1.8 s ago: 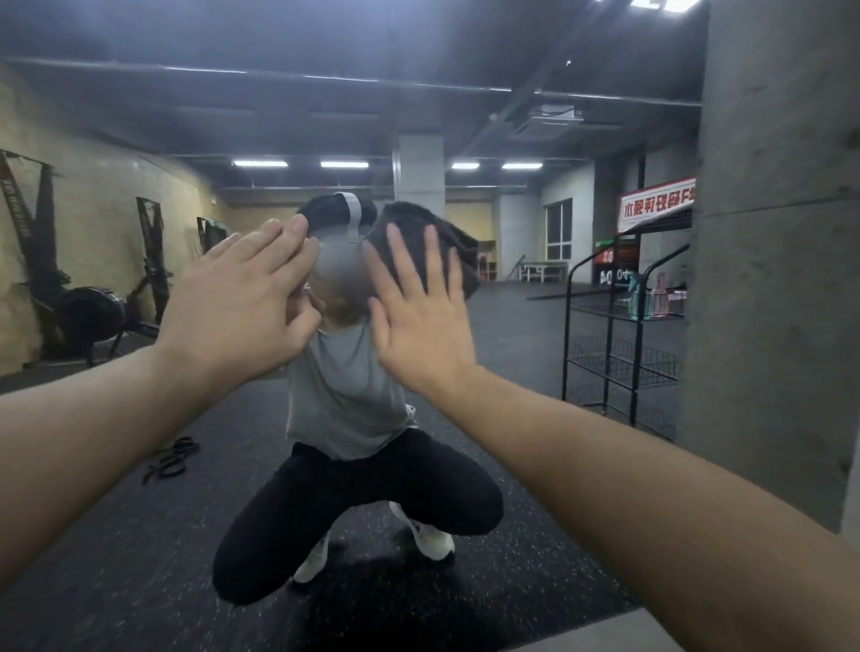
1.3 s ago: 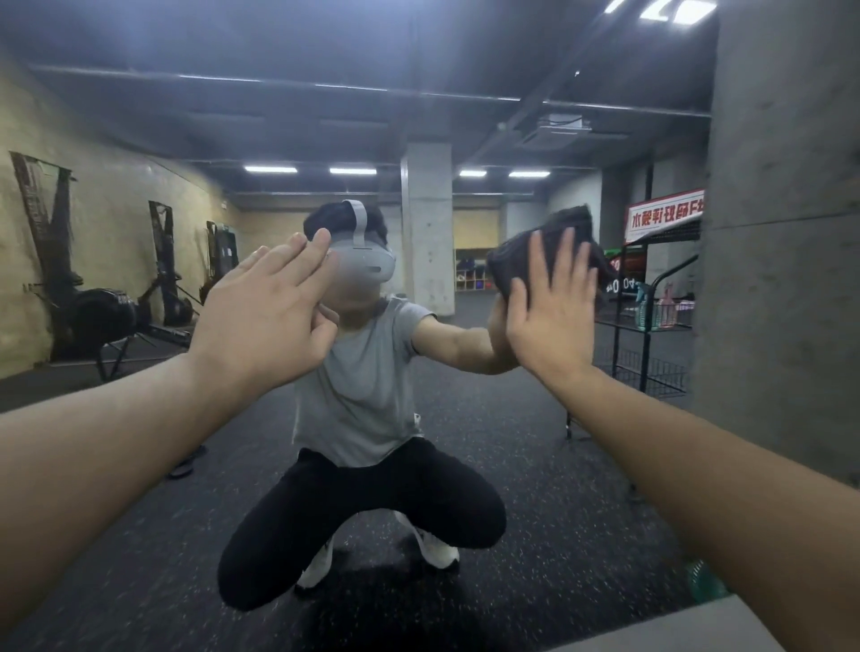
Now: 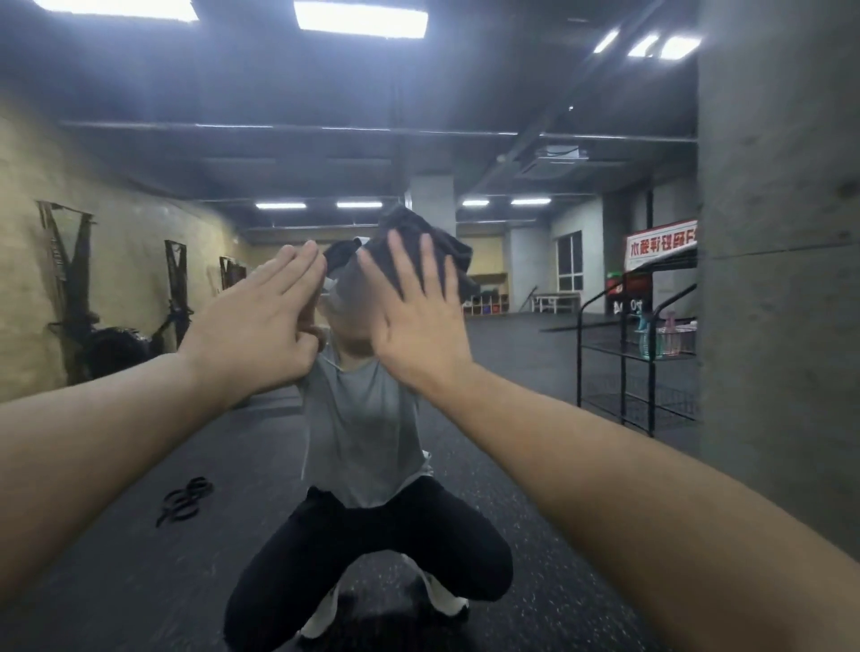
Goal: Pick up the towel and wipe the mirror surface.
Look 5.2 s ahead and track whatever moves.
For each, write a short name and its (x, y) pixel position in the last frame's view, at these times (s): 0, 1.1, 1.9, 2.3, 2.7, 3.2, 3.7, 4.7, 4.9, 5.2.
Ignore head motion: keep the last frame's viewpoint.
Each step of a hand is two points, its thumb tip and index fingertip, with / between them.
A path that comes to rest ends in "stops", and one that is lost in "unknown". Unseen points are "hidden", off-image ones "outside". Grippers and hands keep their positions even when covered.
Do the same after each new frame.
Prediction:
dark gray folded towel: (406, 262) (395, 226) (316, 183) (435, 162) (513, 159) (298, 136) (394, 4) outside outside outside
left hand: (304, 328)/(310, 257) (310, 314)/(316, 249) (264, 317)/(251, 249) (297, 263)/(282, 174) (295, 238)/(290, 150) (217, 175)/(209, 85) outside outside outside outside
right hand: (373, 303)/(370, 249) (377, 270)/(363, 220) (292, 221)/(280, 165) (406, 196)/(406, 143) (475, 164)/(499, 116) (280, 177)/(260, 130) (361, 40)/outside outside outside outside

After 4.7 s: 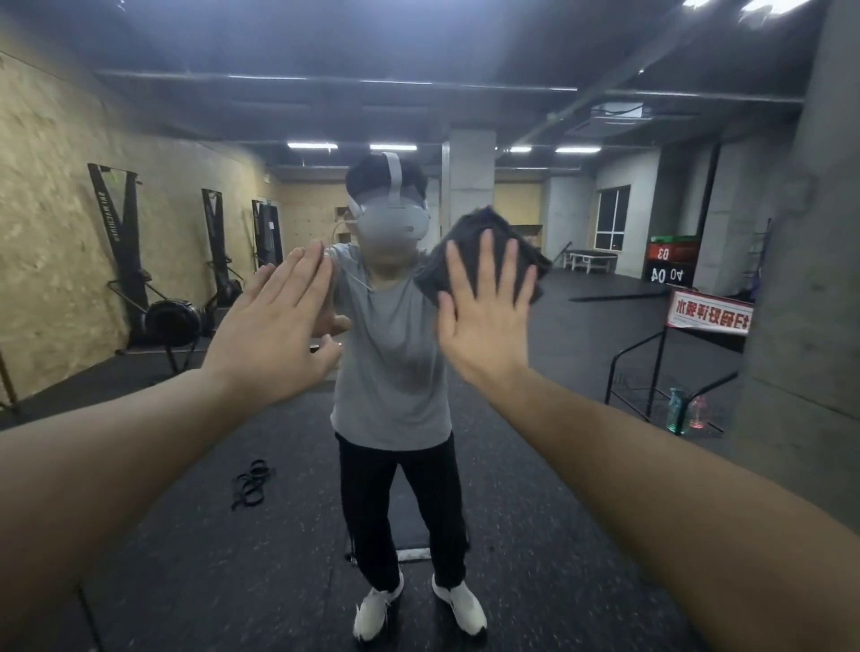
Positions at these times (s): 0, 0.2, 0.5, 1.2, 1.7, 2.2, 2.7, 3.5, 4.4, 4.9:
dark gray folded towel: (482, 262) (383, 282) (520, 236) (401, 236) (613, 195) (397, 178) (614, 182) (500, 159) (391, 85) outside
left hand: (331, 334)/(324, 253) (319, 326)/(312, 248) (338, 291)/(330, 207) (349, 244)/(330, 158) (352, 231)/(337, 151) (335, 221)/(333, 149) (336, 196)/(331, 172) (360, 152)/(368, 92) (294, 88)/(298, 19) (291, 67)/outside
right hand: (445, 293)/(459, 239) (361, 323)/(344, 273) (496, 272)/(494, 223) (377, 276)/(362, 224) (579, 208)/(614, 159) (371, 226)/(362, 171) (586, 184)/(634, 137) (466, 190)/(464, 122) (375, 121)/(361, 52) outside

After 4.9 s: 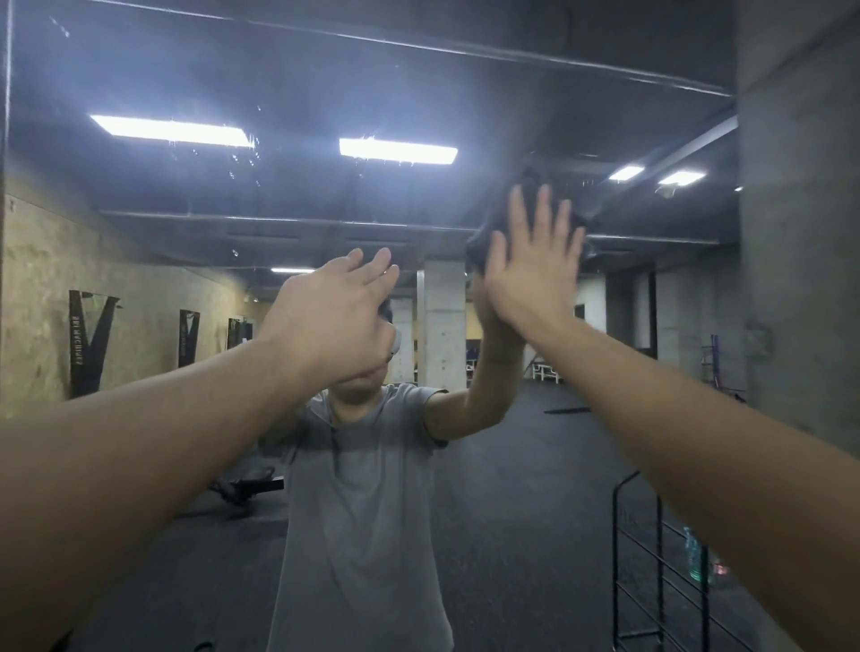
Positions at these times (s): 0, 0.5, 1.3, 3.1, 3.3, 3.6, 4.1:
dark gray folded towel: (528, 229) (538, 248) (399, 240) (375, 124) (517, 137) (582, 125) (381, 72)
left hand: (386, 309)/(402, 253) (384, 274)/(383, 218) (346, 243)/(361, 166) (288, 179)/(269, 170) (306, 156)/(291, 146) (311, 135)/(299, 131) (321, 129)/(300, 118)
right hand: (500, 234)/(522, 187) (512, 263)/(513, 214) (365, 260)/(358, 205) (346, 143)/(339, 90) (488, 136)/(505, 90) (556, 109)/(586, 78) (354, 84)/(343, 32)

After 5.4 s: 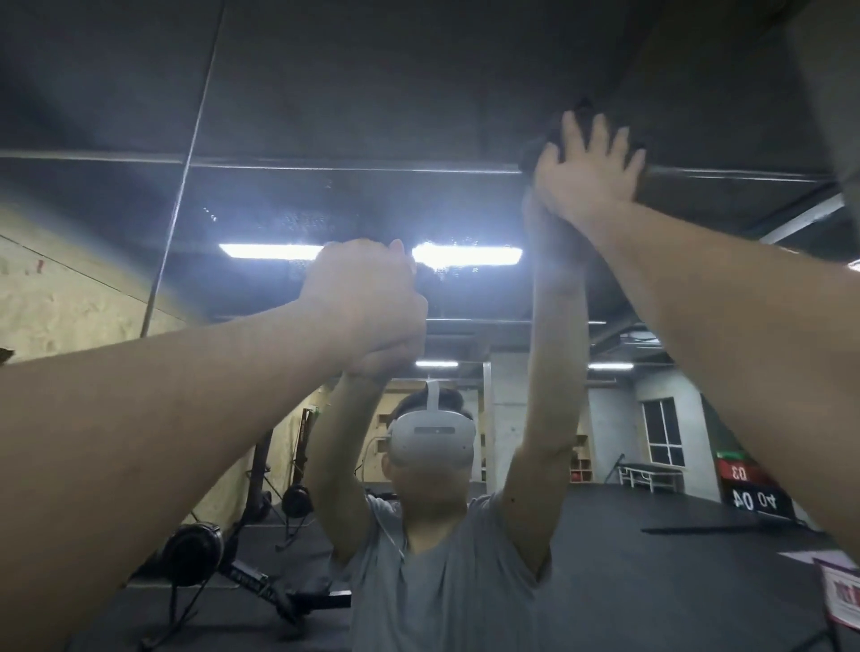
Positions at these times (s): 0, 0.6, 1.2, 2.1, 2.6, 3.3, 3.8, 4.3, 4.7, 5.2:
dark gray folded towel: (580, 155) (541, 161) (461, 166) (436, 261) (485, 314) (368, 178) (315, 183) (251, 155) (317, 152) (294, 136)
left hand: (402, 285)/(392, 273) (385, 316)/(394, 279) (406, 307)/(403, 278) (309, 348)/(316, 304) (303, 349)/(316, 324) (213, 315)/(224, 286) (219, 313)/(230, 282) (206, 309)/(221, 281) (205, 301)/(205, 293) (214, 311)/(221, 263)
right hand: (553, 149)/(574, 115) (510, 161)/(523, 126) (429, 175)/(432, 133) (403, 271)/(404, 227) (458, 332)/(444, 284) (335, 184)/(350, 143) (281, 190)/(289, 148) (209, 159)/(220, 119) (280, 155)/(295, 119) (258, 136)/(275, 101)

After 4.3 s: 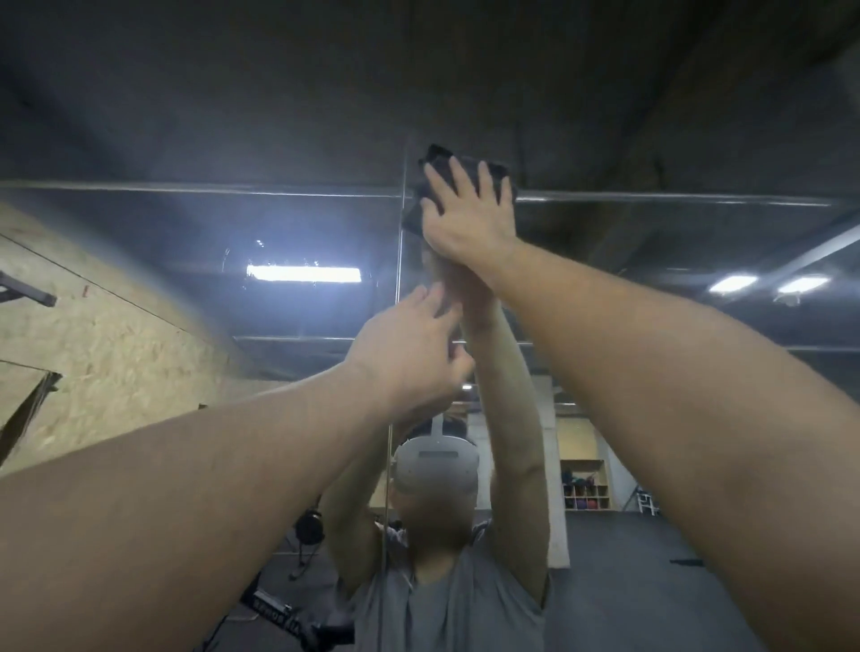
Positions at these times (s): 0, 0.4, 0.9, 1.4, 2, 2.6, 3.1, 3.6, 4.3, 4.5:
dark gray folded towel: (460, 196) (519, 193) (494, 179) (544, 230) (433, 277) (641, 281) (546, 268) (540, 275) (561, 308) (513, 263)
left hand: (462, 338)/(455, 312) (458, 331)/(442, 323) (476, 341)/(459, 296) (471, 347)/(461, 294) (356, 383)/(350, 360) (399, 389)/(398, 350) (402, 384)/(391, 360) (412, 386)/(394, 350) (416, 390)/(398, 343) (408, 395)/(394, 357)
right hand: (429, 201)/(430, 165) (490, 197)/(495, 164) (467, 180)/(474, 148) (517, 238)/(516, 202) (403, 288)/(409, 244) (615, 284)/(628, 247) (524, 278)/(522, 239) (529, 278)/(523, 238) (552, 313)/(541, 269) (490, 271)/(494, 231)

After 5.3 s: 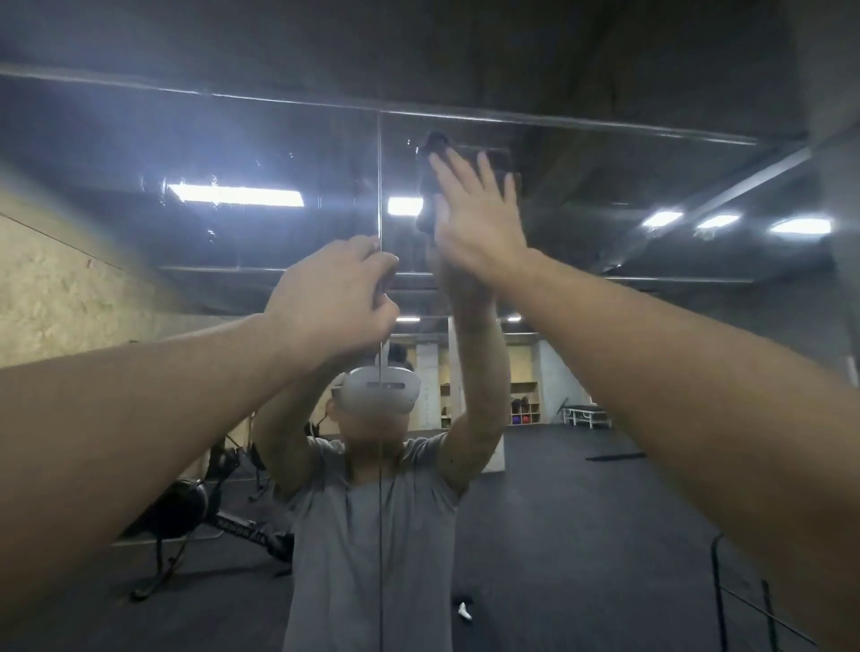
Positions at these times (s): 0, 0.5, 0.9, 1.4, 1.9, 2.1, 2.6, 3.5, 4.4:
dark gray folded towel: (465, 188) (564, 234) (386, 285) (508, 208) (558, 294) (616, 299) (400, 368) (373, 453) (414, 415)
left hand: (384, 293)/(387, 282) (377, 295)/(378, 283) (347, 330)/(356, 299) (400, 323)/(396, 296) (395, 360)/(389, 318) (390, 366)/(388, 325) (353, 363)/(358, 304) (351, 435)/(365, 356) (389, 419)/(366, 361)
right hand: (443, 196)/(440, 152) (538, 233)/(554, 196) (362, 312)/(350, 272) (477, 219)/(481, 175) (536, 304)/(527, 260) (592, 305)/(600, 262) (382, 400)/(376, 347) (343, 508)/(335, 462) (378, 458)/(381, 397)

